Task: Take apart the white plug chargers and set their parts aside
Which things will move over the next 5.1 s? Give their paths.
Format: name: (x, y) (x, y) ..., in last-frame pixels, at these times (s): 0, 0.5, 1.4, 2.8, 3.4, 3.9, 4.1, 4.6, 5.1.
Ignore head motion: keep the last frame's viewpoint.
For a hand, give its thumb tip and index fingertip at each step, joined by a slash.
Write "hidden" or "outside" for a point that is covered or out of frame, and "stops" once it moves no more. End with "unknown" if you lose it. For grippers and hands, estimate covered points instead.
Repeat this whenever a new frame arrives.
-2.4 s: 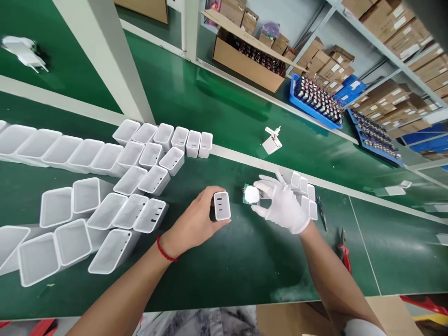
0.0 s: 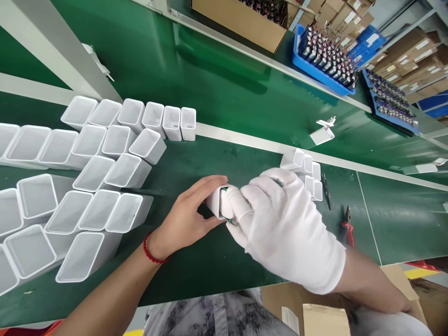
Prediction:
white charger shell: (216, 203) (216, 204) (216, 204) (227, 201) (228, 205) (231, 198) (239, 209) (235, 206) (261, 177)
circuit board with white plug cap: (227, 203) (229, 205) (227, 206) (235, 200) (241, 208) (238, 191) (234, 192) (230, 191) (257, 158)
left hand: (236, 216)/(242, 187) (238, 217)/(242, 186) (234, 215)/(242, 187) (238, 206)/(242, 190) (239, 213)/(244, 193) (238, 199)/(238, 187) (233, 200)/(238, 188) (231, 200)/(237, 189) (232, 201)/(240, 197)
right hand: (250, 210)/(250, 198) (247, 211)/(251, 197) (247, 210)/(247, 201) (239, 214)/(229, 188) (238, 215)/(233, 190) (248, 213)/(250, 194) (241, 214)/(237, 198) (238, 213)/(236, 197) (286, 169)/(275, 170)

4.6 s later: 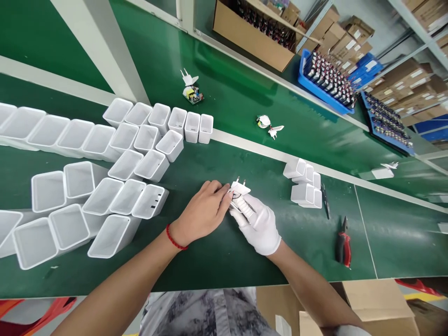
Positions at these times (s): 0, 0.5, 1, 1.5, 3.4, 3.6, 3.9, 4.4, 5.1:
white charger shell: (242, 206) (269, 180) (258, 158) (266, 178) (374, 162) stops
circuit board with white plug cap: (238, 192) (266, 163) (271, 141) (285, 171) (389, 156) stops
circuit board with white plug cap: (263, 121) (263, 121) (263, 121) (263, 121) hidden (358, 148) (416, 190) outside hidden
circuit board with yellow transformer and plug cap: (193, 95) (193, 95) (193, 95) (193, 95) (193, 95) (193, 95) (310, 122) (251, 155) (246, 161)
white charger shell: (298, 194) (298, 194) (298, 194) (298, 194) (298, 194) (298, 194) (298, 194) (298, 194) (274, 199)
left hand: (242, 198)/(246, 190) (243, 199)/(249, 197) (243, 197)/(247, 195) (242, 196)/(246, 196) (292, 150)/(288, 131) (300, 147)/(297, 128) (309, 137)/(309, 129) (275, 170)/(271, 148) (294, 215)/(308, 192)
right hand: (246, 212)/(244, 197) (294, 174)/(283, 174) (281, 160)/(282, 154) (276, 185)/(272, 175) unknown

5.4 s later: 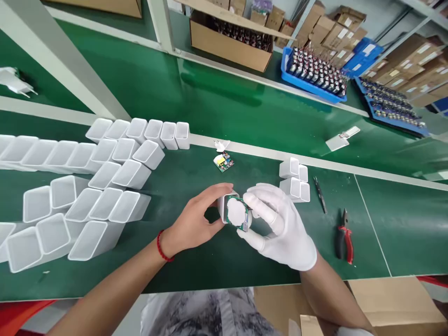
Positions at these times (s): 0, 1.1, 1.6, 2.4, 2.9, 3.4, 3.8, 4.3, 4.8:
circuit board with white plug cap: (237, 213) (220, 203) (223, 206) (226, 209) (224, 207) (224, 207) (221, 200) (222, 196) (217, 207)
left hand: (238, 219)/(246, 196) (230, 216)/(230, 190) (231, 216)/(229, 194) (229, 217)/(235, 194) (231, 219)/(238, 196) (231, 219)/(237, 196) (232, 214)/(229, 189) (226, 201)/(232, 189) (227, 209)/(233, 192)
right hand: (257, 224)/(257, 201) (251, 220)/(268, 182) (228, 226)/(227, 199) (236, 230)/(241, 201) (231, 232)/(237, 200) (229, 232)/(241, 194) (229, 213)/(225, 194) (233, 211)/(225, 195) (234, 215)/(229, 197)

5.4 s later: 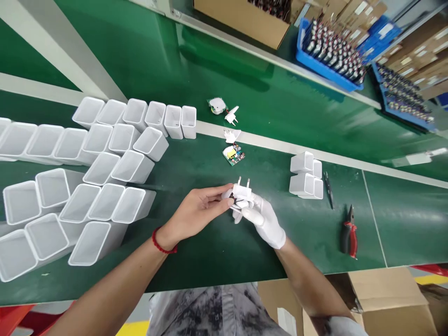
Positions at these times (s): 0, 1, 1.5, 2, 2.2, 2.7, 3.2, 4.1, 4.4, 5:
circuit board with white plug cap: (241, 197) (253, 181) (267, 165) (262, 184) (262, 183) (258, 189) (290, 145) (352, 121) stops
white charger shell: (236, 203) (238, 205) (273, 198) (253, 191) (253, 194) (250, 194) (290, 166) (337, 134) stops
circuit board with white plug cap: (217, 105) (217, 105) (217, 105) (217, 105) (217, 105) (217, 105) (217, 105) (320, 126) (324, 141) (340, 201)
white charger shell: (302, 185) (302, 185) (302, 185) (302, 185) (302, 185) (302, 185) (302, 185) (302, 185) (302, 185) (291, 181)
left hand: (245, 203)/(246, 187) (249, 203)/(248, 188) (240, 197)/(245, 197) (244, 199)/(246, 194) (243, 199)/(245, 194) (241, 197)/(245, 195) (242, 197)/(244, 194) (242, 197)/(245, 193) (252, 202)/(254, 194) (304, 198)/(309, 195)
right hand: (254, 212)/(243, 192) (263, 203)/(262, 186) (298, 181)/(275, 175) (269, 201)/(270, 196) (272, 205)/(268, 201) (277, 202)/(274, 194) (319, 160)/(318, 155) (327, 134)/(334, 125) unknown

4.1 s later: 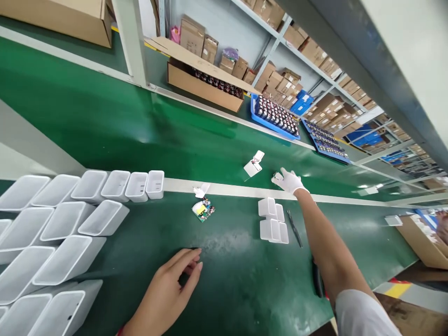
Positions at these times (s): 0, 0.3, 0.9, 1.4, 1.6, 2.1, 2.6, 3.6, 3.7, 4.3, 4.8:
circuit board with white plug cap: (278, 177) (282, 192) (303, 266) (244, 294) (239, 287) (216, 305) (213, 296) (208, 273) (209, 271) (207, 277) (216, 273)
white charger shell: (270, 231) (270, 231) (260, 230) (210, 274) (211, 279) (205, 275) (205, 275) (204, 264) (204, 266) (203, 264) (210, 268)
left hand: (212, 266)/(216, 257) (223, 272)/(226, 258) (274, 251)/(278, 246) (228, 300)/(230, 264) (230, 315)/(218, 264) (217, 289)/(226, 261) (216, 289)/(225, 260) (211, 278)/(218, 250) (212, 278)/(219, 251) (213, 283)/(219, 255) (211, 281)/(221, 255)

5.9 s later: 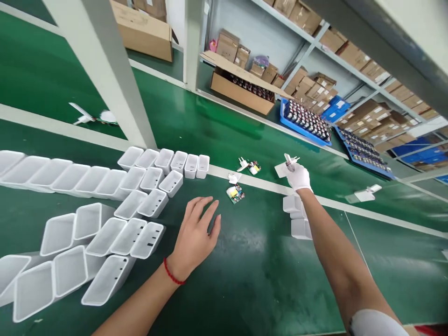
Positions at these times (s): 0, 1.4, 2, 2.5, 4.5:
circuit board with white plug cap: (290, 161) (322, 171) stops
white charger shell: (283, 170) (315, 179) stops
circuit board with white plug cap: (254, 168) (272, 224) (286, 235) (274, 238) (260, 241)
white charger shell: (171, 183) (184, 187) (222, 223) (219, 238) (242, 242)
left hand: (228, 219)/(233, 206) (197, 211)/(209, 188) (247, 214)/(238, 220) (239, 255)/(245, 225) (254, 249)/(262, 232)
right hand: (296, 171)/(298, 169) (282, 230)/(301, 194) (302, 252)/(300, 205) (280, 257)/(299, 210) (260, 262)/(269, 225)

